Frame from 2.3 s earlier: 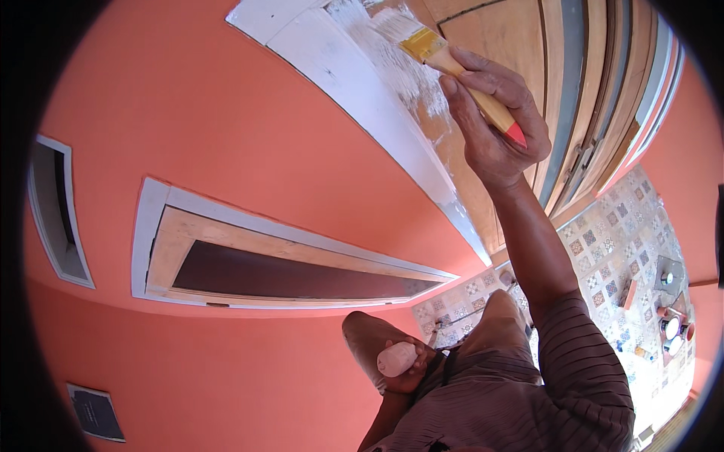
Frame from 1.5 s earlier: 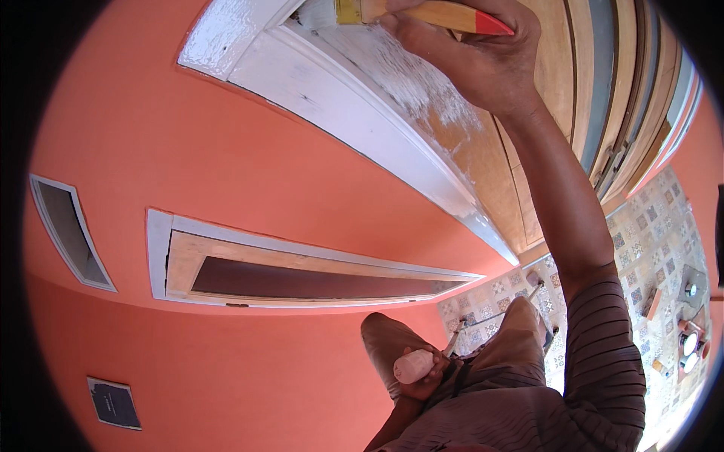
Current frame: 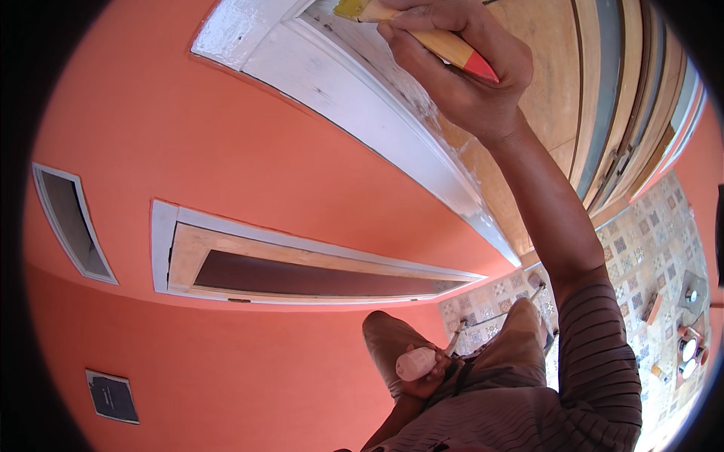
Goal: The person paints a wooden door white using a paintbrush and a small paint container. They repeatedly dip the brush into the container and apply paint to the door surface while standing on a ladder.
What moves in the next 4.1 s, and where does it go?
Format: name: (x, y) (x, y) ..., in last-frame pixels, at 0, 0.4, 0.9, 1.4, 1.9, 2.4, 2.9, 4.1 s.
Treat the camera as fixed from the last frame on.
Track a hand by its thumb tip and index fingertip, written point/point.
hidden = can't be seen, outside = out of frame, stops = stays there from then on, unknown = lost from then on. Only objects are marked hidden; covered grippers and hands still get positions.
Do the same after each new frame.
wooden paintbrush with red tip: (407, 27) (412, 21) (435, 14) (420, 31) (426, 20) (425, 32) (391, 17) (527, 56)
right hand: (403, 32)/(408, 16) (415, 36)/(412, 28) (407, 19)/(401, 11) (408, 33)/(400, 22) (425, 14)/(423, 14) (395, 45)/(405, 36) (448, 5)/outside (470, 50)/(474, 50)

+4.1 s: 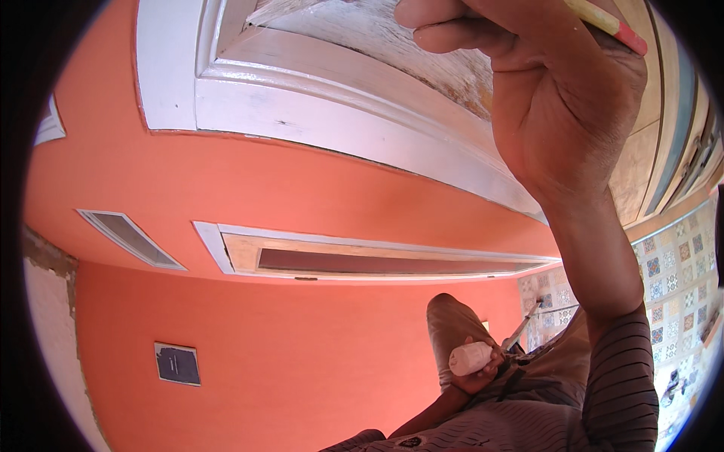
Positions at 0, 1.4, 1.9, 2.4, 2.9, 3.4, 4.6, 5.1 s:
wooden paintbrush with red tip: (588, 14) outside hidden (581, 108) hidden (571, 56) (552, 114) (531, 61)
right hand: (484, 11)/(492, 10) outside unknown

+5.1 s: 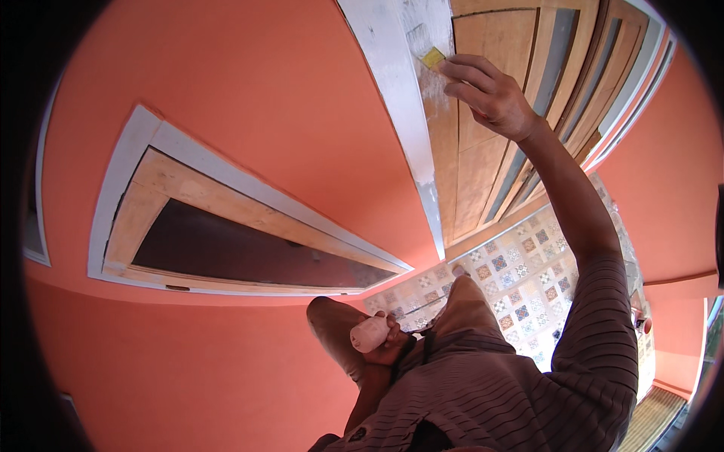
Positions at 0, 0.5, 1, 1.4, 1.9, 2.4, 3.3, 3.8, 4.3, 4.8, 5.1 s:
wooden paintbrush with red tip: (446, 68) (457, 18) (433, 73) (440, 81) (449, 60) (509, 30) (386, 288) (409, 265) (462, 226) (499, 92) (477, 80)
small plastic paint cup: (370, 333) (371, 333) (373, 332) (372, 331) (372, 330) (382, 310) (397, 285) (400, 280) (412, 257) (417, 267) (397, 305)
left hand: (359, 320)/(381, 314) (361, 318)/(383, 315) (362, 317)/(384, 314) (361, 317)/(384, 313) (361, 316)/(384, 312) (371, 295)/(396, 293) (365, 271)/(391, 267) (367, 267)/(394, 263) (386, 242)/(410, 239) (402, 241)/(433, 243) (385, 282)/(414, 283)
right hand: (467, 87)/(451, 86) (458, 25)/(456, 21) (453, 96)/(443, 95) (446, 84)/(438, 79) (467, 84)/(461, 81) (510, 46)/(516, 35) (386, 289)/(380, 280) (410, 255)/(415, 244) (479, 205)/(469, 216) (524, 109)/(526, 97) (487, 93)/(487, 81)

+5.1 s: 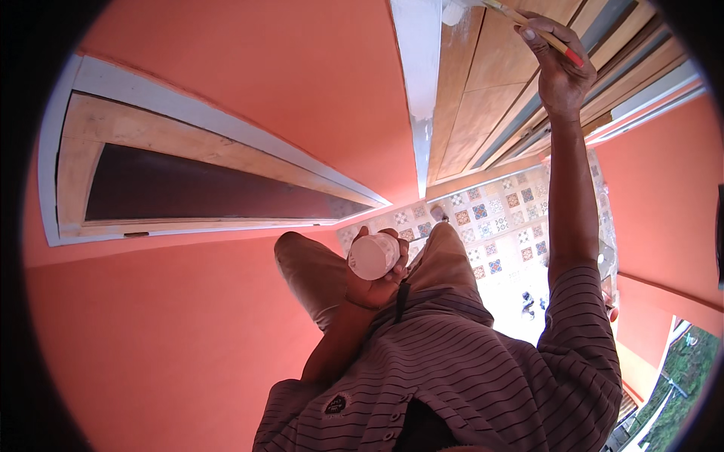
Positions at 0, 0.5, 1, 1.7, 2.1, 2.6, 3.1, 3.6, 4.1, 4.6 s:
wooden paintbrush with red tip: (518, 18) (507, 24) (548, 17) (516, 28) (499, 65) (552, 15) outside (509, 36) outside (575, 2)
left hand: (361, 228)/(395, 233) (357, 231)/(391, 233) (351, 234)/(383, 236) stops
right hand: (527, 36)/(531, 24) (514, 30)/(522, 27) (530, 13)/(536, 13) (510, 38)/(520, 30) (499, 68)/(504, 58) (536, 12)/(545, 4) outside (512, 45)/(518, 36) outside (587, 20)/(587, 9)

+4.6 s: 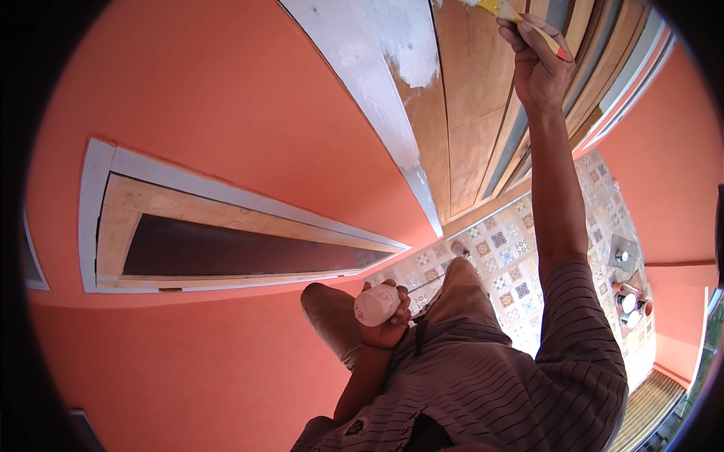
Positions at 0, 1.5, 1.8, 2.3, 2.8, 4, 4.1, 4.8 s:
wooden paintbrush with red tip: (511, 15) outside outside outside outside (466, 13) (426, 55) (426, 75)
left hand: (364, 284)/(393, 283) (362, 285)/(388, 283) (362, 286)/(387, 284) (358, 287)/(384, 285) (353, 290)/(378, 288) (358, 292)/(386, 291) (360, 292)/(389, 290) (376, 279)/(411, 274)
right hand: (528, 28)/(524, 17) outside outside outside outside (466, 45)/(466, 21) (443, 87)/(439, 60) (442, 113)/(440, 88)

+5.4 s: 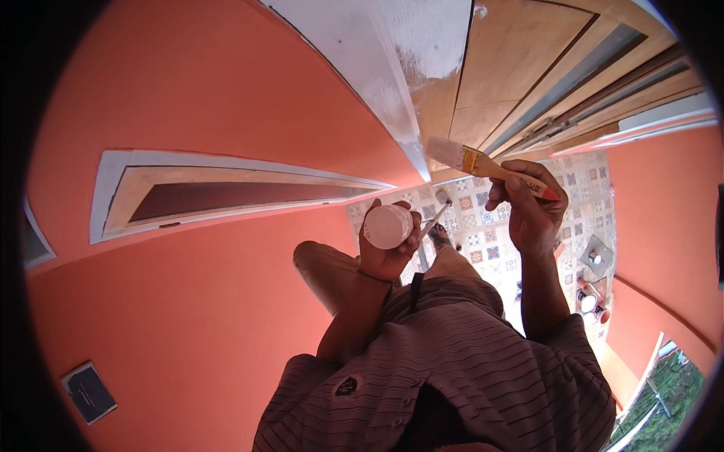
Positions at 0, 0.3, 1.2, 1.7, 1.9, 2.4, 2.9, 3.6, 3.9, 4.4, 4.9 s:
wooden paintbrush with red tip: (496, 171) (479, 210) (460, 198) (483, 170) (488, 163) (527, 102) (479, 64) (465, 106) (446, 77) (450, 74) (439, 83)
small plastic paint cup: (388, 226) (414, 199) (416, 197) (424, 182) (426, 180) (411, 195) (384, 243) (374, 244) stops
left hand: (373, 202)/(407, 205) (386, 176)/(417, 181) (380, 176)/(411, 175) (392, 160)/(423, 164) (394, 158)/(426, 162) (387, 169)/(424, 171) (368, 221)/(399, 220) (358, 223)/(388, 221) (360, 222)/(390, 220) stops
right hand: (510, 180)/(506, 162) (493, 210)/(496, 194) (472, 194)/(472, 185) (520, 151)/(499, 161) (522, 147)/(505, 163) (552, 127)/(539, 109) (485, 82)/(486, 66) (460, 99)/(465, 97) (438, 77)/(442, 74) (438, 71)/(443, 71) (445, 98)/(446, 87)

